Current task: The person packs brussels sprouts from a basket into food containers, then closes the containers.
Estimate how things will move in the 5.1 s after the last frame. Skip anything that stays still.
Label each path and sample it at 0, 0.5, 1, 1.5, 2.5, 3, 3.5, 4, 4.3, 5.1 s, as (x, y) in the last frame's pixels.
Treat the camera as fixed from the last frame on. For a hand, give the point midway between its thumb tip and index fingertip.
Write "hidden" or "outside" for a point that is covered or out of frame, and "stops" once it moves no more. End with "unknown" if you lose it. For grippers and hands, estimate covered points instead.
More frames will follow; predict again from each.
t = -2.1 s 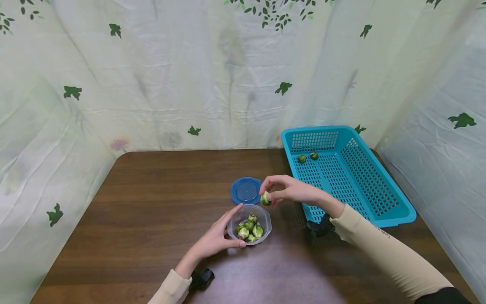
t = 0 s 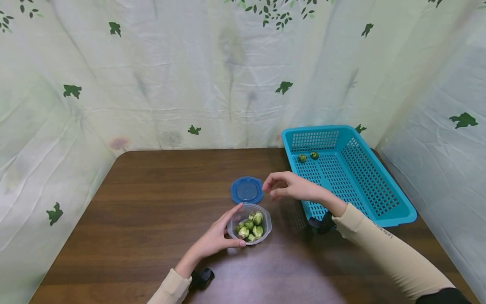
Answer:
right hand: (260, 192) (269, 179) (282, 168) (295, 157) (303, 152) (301, 154) (298, 156) (295, 157) (295, 158) (297, 153)

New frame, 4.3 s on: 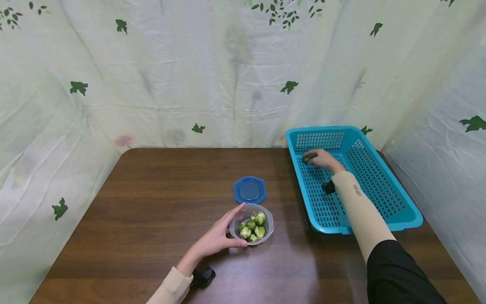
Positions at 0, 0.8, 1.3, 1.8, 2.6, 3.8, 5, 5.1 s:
brussels sprout: (306, 159) (308, 156) (312, 154) (312, 155) (303, 160) (276, 184) (249, 216) (243, 218)
right hand: (299, 159) (301, 153) (306, 151) (305, 153) (297, 158) (268, 182) (246, 210) (247, 210)

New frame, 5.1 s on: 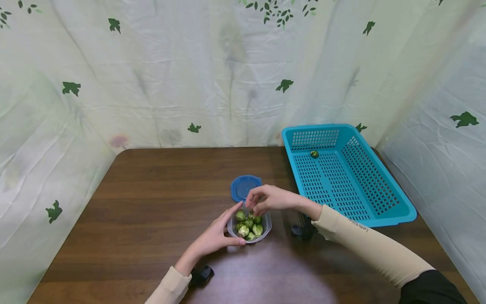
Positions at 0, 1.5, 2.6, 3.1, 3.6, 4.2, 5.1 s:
right hand: (244, 209) (272, 171) (294, 149) (306, 143) (310, 145) (307, 152) (307, 154)

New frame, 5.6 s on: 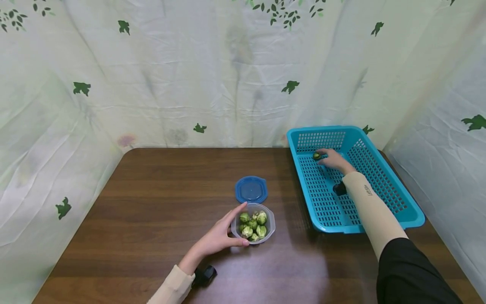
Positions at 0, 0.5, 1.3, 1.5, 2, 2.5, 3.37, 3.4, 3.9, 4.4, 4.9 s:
brussels sprout: (317, 156) (314, 160) (317, 152) (318, 153) (316, 156) (316, 159) (305, 170) (304, 172) (293, 179) (285, 187) (274, 204)
right hand: (310, 156) (308, 159) (308, 151) (309, 151) (308, 153) (308, 156) (298, 168) (296, 169) (285, 178) (277, 186) (266, 203)

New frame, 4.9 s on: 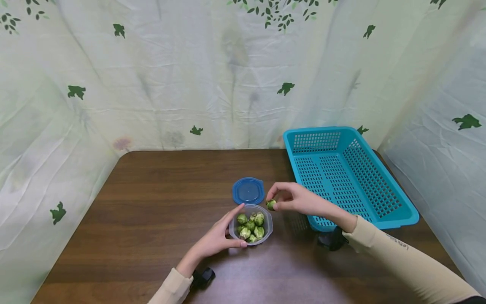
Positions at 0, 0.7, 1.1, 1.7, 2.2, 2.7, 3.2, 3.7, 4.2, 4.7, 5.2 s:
brussels sprout: (271, 204) (260, 221) (258, 222) hidden hidden hidden hidden hidden hidden hidden hidden
blue plastic lid: (248, 191) (248, 191) (248, 191) (248, 191) (248, 191) (248, 191) (247, 191) (249, 187) (249, 190) (250, 205) (251, 216)
left hand: (238, 222) (238, 222) (238, 222) (237, 218) (228, 197) (228, 189) (229, 187) (229, 181) (229, 185) (230, 199) (232, 212)
right hand: (263, 204) (252, 220) (251, 221) (253, 209) (255, 196) (254, 190) (254, 188) (255, 183) (257, 185) (256, 195) (256, 205)

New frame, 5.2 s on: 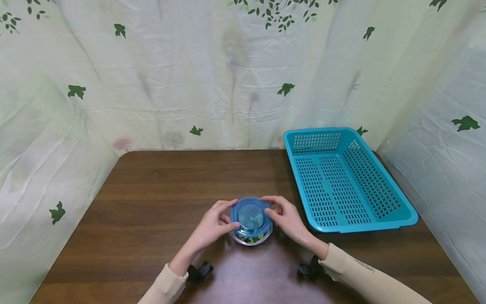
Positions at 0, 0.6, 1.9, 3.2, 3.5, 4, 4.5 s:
left hand: (232, 212) (232, 219) (236, 221) stops
right hand: (256, 205) (254, 211) (256, 214) (255, 217) stops

